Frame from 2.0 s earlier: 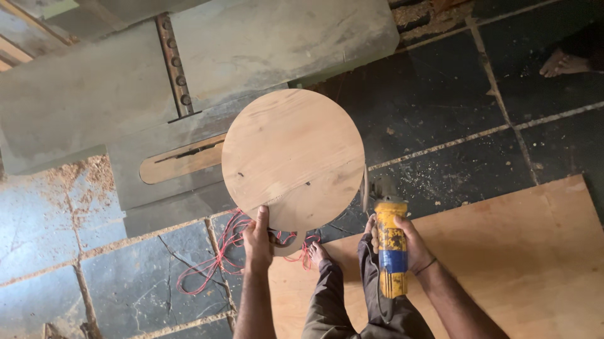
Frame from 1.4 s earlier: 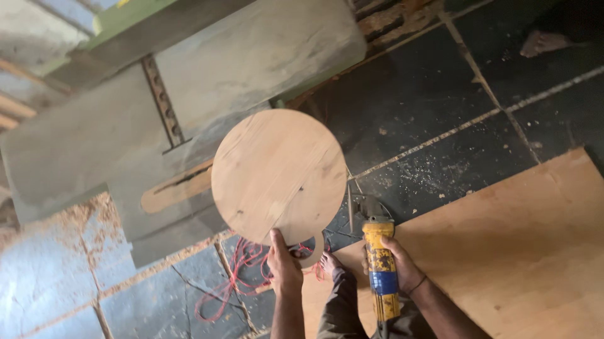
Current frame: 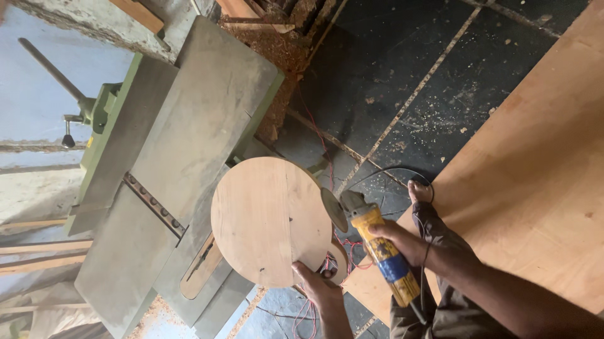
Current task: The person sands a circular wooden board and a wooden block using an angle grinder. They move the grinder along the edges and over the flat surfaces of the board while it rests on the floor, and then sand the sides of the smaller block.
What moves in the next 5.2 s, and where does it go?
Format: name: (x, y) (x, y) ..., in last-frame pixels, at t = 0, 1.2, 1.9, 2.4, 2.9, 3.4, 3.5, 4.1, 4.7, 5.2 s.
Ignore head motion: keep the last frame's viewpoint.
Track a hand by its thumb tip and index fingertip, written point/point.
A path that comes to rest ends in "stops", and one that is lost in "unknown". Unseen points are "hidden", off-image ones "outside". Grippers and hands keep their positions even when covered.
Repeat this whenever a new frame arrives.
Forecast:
round wooden board with loop handle: (272, 223) (270, 214) (270, 195) (221, 252) (158, 256) (123, 285) (127, 287) (122, 296) (132, 285) (137, 269)
yellow angle grinder: (379, 247) (397, 248) (460, 188) (431, 121) (299, 142) (201, 157) (199, 159) (185, 175) (212, 149) (237, 120)
left hand: (291, 266)/(304, 254) (283, 261)/(297, 257) (346, 224)/(338, 227) (267, 301)/(239, 284) (123, 300)/(154, 300) (98, 300)/(135, 300) (101, 300)/(134, 301) (98, 306)/(126, 293) (108, 301)/(140, 304) (114, 295)/(145, 301)
right hand: (372, 229)/(366, 240) (390, 230)/(379, 237) (460, 165)/(439, 175) (419, 102)/(407, 114) (279, 156)/(278, 132) (202, 200)/(200, 146) (198, 199)/(192, 143) (194, 212)/(177, 159) (212, 190)/(213, 140) (226, 153)/(237, 113)

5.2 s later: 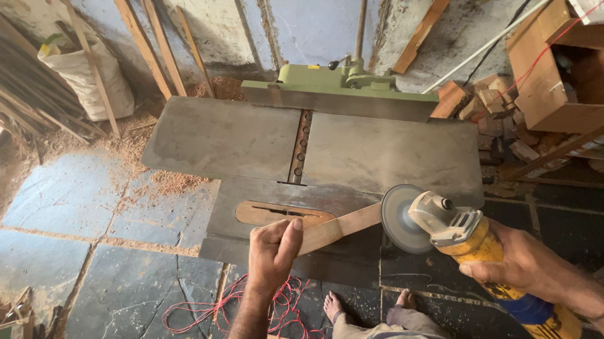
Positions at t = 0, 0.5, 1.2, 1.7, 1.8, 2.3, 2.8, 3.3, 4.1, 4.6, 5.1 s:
round wooden board with loop handle: (330, 232) (332, 232) (324, 237) (340, 227) (337, 226) (317, 222) (335, 264) (314, 273) (319, 287) (312, 288) (333, 278)
yellow angle grinder: (484, 256) (489, 250) (473, 251) (489, 248) (486, 248) (498, 251) (500, 238) (488, 260) (480, 304) (473, 309) (461, 307)
left hand: (296, 220)/(291, 245) (296, 224)/(291, 248) (300, 226)/(291, 251) (293, 224)/(290, 248) (289, 223)/(289, 247) (234, 240)/(237, 245) (253, 314)/(242, 305) outside outside (301, 337)/outside (309, 326)/outside
right hand: (466, 266)/(463, 236) (471, 265)/(466, 229) (447, 272)/(453, 234) (477, 245)/(464, 226) (478, 242)/(459, 225) (494, 235)/(481, 244) (487, 233)/(471, 235) (484, 250)/(465, 251) (474, 286)/(456, 298) (469, 288)/(450, 301) (457, 286)/(437, 298)

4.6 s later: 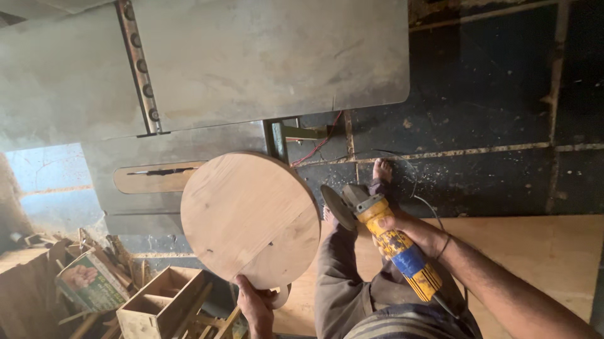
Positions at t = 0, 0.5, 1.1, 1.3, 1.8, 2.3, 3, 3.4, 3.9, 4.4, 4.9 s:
round wooden board with loop handle: (250, 221) (240, 238) (218, 259) (217, 261) (219, 261) (221, 265) (223, 262) (224, 246) (220, 243) (226, 228) (221, 234)
yellow angle grinder: (389, 239) (379, 235) (379, 254) (380, 261) (374, 275) (366, 291) (394, 299) (374, 276) (355, 221) (272, 156) (245, 201)
left hand: (238, 277)/(259, 276) (236, 274)/(256, 277) (237, 267)/(256, 271) (237, 267)/(256, 271) (235, 265)/(255, 272) (235, 265)/(255, 274) (231, 257)/(248, 265) (228, 270)/(247, 253) (234, 271)/(252, 263) (245, 266)/(252, 259) (226, 272)/(248, 245)
right hand: (381, 221)/(370, 227) (372, 216)/(359, 222) (377, 235)/(361, 232) (377, 241)/(362, 236) (375, 259)/(359, 250) (369, 277)/(353, 266) (393, 289)/(381, 272) (356, 286)/(371, 259) (336, 232)/(347, 194) (262, 178)/(265, 137) (241, 219)/(236, 184)

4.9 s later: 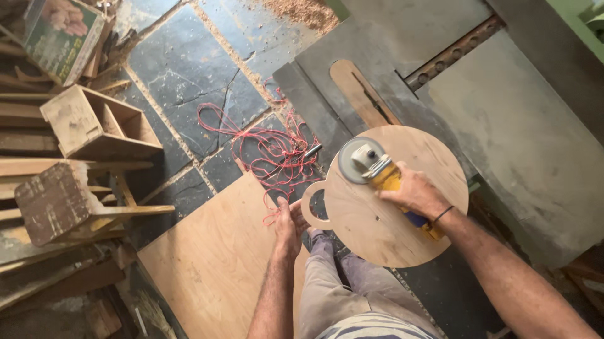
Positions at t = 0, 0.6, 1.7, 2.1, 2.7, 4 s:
round wooden board with loop handle: (395, 196) (395, 196) (392, 188) (429, 165) (347, 137) (359, 140)
yellow angle grinder: (393, 186) (418, 255) (499, 306) (498, 301) (487, 304) (378, 231)
left hand: (279, 199)/(307, 200) (268, 196)/(300, 194) (318, 212)/(314, 205) (355, 205)/(339, 186) (274, 156)/(280, 162) (288, 199)/(312, 200)
right hand: (378, 193)/(394, 169) (404, 264)/(414, 233) (491, 301)/(495, 295) (490, 292)/(489, 290) (482, 303)/(483, 285) (363, 239)/(383, 215)

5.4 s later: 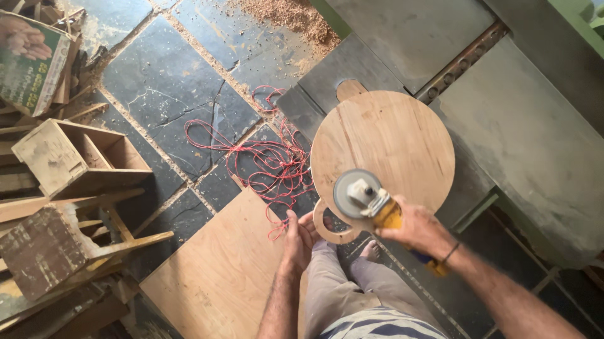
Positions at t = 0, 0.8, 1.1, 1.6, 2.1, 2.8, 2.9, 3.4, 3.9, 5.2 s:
round wooden board with loop handle: (382, 161) (382, 161) (382, 161) (382, 161) (382, 161) (382, 161) (382, 161) (360, 156) (362, 157) (379, 162)
yellow angle grinder: (392, 219) (437, 272) (417, 257) (360, 197) (388, 141) (357, 139) (378, 132) (447, 187) (409, 263) (385, 218)
left hand: (288, 211)/(322, 211) (282, 207)/(312, 203) (282, 209)/(314, 204) (278, 215)/(315, 211) (272, 213)/(308, 214) (294, 206)/(306, 210) (293, 208)/(305, 210) (293, 203)/(305, 206) (287, 200)/(301, 204) (274, 200)/(303, 199)
right hand: (378, 232)/(390, 202) (418, 283)/(433, 253) (401, 268)/(414, 239) (347, 208)/(361, 179) (368, 136)/(386, 126) (342, 137)/(360, 127) (361, 127)/(376, 121) (430, 183)/(443, 176) (393, 269)/(411, 246) (370, 227)/(385, 200)

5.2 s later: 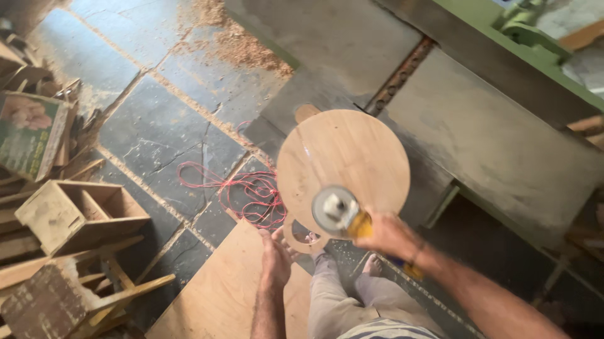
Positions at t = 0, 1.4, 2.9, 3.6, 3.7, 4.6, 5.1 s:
yellow angle grinder: (366, 232) (404, 305) (390, 280) (348, 201) (345, 181) (349, 254) (377, 277)
left hand: (262, 231)/(290, 225) (372, 331)/(370, 313) (427, 322)/(410, 284) (375, 231)/(367, 207) (370, 209)/(358, 185) (391, 284)/(382, 262) (424, 311)/(416, 287)
right hand: (353, 242)/(365, 215) (406, 329)/(400, 288) (377, 294)/(389, 259) (334, 209)/(350, 187) (331, 188)/(347, 166) (342, 270)/(344, 237) (371, 294)/(374, 259)

